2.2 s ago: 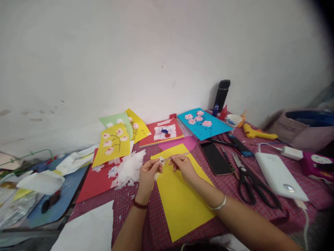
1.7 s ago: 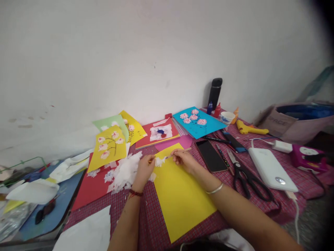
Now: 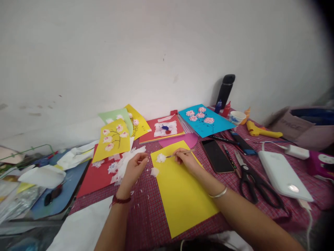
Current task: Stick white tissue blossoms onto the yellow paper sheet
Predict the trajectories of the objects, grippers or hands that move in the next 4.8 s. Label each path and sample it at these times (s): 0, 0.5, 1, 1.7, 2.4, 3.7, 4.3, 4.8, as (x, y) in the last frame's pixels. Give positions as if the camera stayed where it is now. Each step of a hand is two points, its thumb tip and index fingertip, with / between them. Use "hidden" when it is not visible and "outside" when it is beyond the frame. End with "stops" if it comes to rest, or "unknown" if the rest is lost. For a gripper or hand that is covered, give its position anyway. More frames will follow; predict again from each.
thin wooden stick: (178, 154) (178, 156) (166, 161) (171, 158) (172, 164) (177, 156) (180, 152) (175, 157)
small white tissue piece: (154, 172) (151, 168) (160, 171) (163, 166) (159, 163) (162, 160) (165, 159) (163, 161)
left hand: (149, 161)/(151, 158) (150, 169)/(152, 170) (161, 171)/(158, 174) (165, 165)/(164, 167) (159, 163)/(158, 163) (158, 161)/(162, 162) (159, 164)/(164, 159) (161, 158)/(163, 159)
right hand: (177, 154)/(175, 156) (174, 157)/(172, 159) (164, 167)/(167, 166) (169, 161)/(169, 162) (167, 166)/(163, 167) (170, 157)/(168, 157) (178, 151)/(176, 153) (174, 156)/(172, 159)

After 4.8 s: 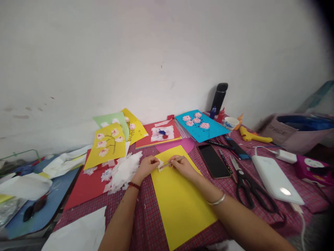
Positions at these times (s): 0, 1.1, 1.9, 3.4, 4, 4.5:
thin wooden stick: (173, 162) (176, 157) (178, 153) (170, 165) (173, 164) (171, 163)
right hand: (172, 161)/(169, 164) (176, 155)/(174, 159) (180, 150)/(176, 154) (169, 164)/(165, 166) stops

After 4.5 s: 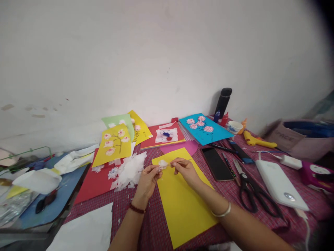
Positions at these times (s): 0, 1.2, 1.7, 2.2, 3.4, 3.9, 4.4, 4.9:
thin wooden stick: (176, 164) (180, 161) (186, 155) (182, 157) (183, 157) (179, 159) (179, 160) (181, 158)
small white tissue piece: (161, 169) (167, 164) (174, 160) (167, 164) (167, 165) hidden hidden hidden
left hand: (159, 169)/(159, 168) (161, 169)/(161, 165) (169, 168)/(169, 160) (164, 163)/(164, 165) (162, 160)/(162, 156) (126, 183)/(125, 182) (133, 191)/(133, 188) (129, 184)/(130, 178)
right hand: (173, 164)/(172, 166) (179, 159)/(175, 162) (187, 150)/(185, 154) (182, 154)/(182, 157) (184, 154)/(183, 157) (179, 158)/(178, 160) (177, 159)/(175, 162) (181, 156)/(181, 157)

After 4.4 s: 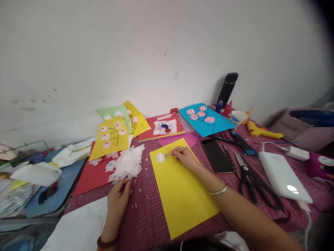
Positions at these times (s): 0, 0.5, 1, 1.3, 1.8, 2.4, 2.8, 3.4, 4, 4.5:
thin wooden stick: (176, 152) (179, 150) (180, 150) (180, 149) (180, 149) (169, 157) (170, 159) (173, 158) (172, 159) (190, 142)
small white tissue piece: hidden hidden hidden hidden hidden (151, 161) (154, 162) (158, 162) (160, 162) (176, 143)
left hand: (129, 184)/(130, 181) (125, 178)/(125, 172) (119, 161)/(118, 163) (117, 163)/(117, 160) (136, 160)/(138, 163) (150, 158)/(150, 158) (149, 158)/(152, 160) (156, 165)/(155, 162) (159, 168)/(162, 166) (155, 162)/(155, 157)
right hand: (174, 151)/(173, 154) (179, 148)/(178, 149) (178, 147)/(178, 149) (178, 147)/(178, 150) (179, 146)/(179, 149) (170, 157)/(168, 157) (168, 160)/(165, 159) (174, 153)/(169, 156) (172, 155)/(170, 156) (192, 140)/(191, 141)

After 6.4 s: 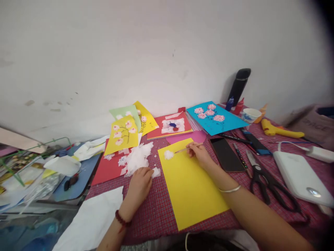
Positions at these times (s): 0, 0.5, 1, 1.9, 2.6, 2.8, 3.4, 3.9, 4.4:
thin wooden stick: (188, 148) (172, 164) (174, 160) (172, 160) (171, 161) (172, 162) (172, 160) (174, 158) (175, 157)
small white tissue piece: (156, 172) (156, 172) (158, 170) (156, 165) (153, 164) (155, 164) (156, 165) (161, 165) (163, 161)
thin white tissue square: hidden hidden hidden (158, 167) (159, 179) stops
left hand: (149, 177)/(155, 172) (139, 173)/(140, 175) (157, 176)/(161, 179) (154, 163)/(153, 165) (151, 163)/(150, 166) (153, 163)/(152, 166) (152, 162)/(153, 165) (159, 166)/(160, 165) (161, 161)/(161, 160)
right hand: (190, 145)/(188, 147) (171, 163)/(170, 165) (175, 157)/(174, 160) (173, 159)/(170, 161) (174, 159)/(171, 162) (173, 160)/(170, 162) (173, 158)/(170, 160) (176, 156)/(173, 157) (178, 155)/(175, 157)

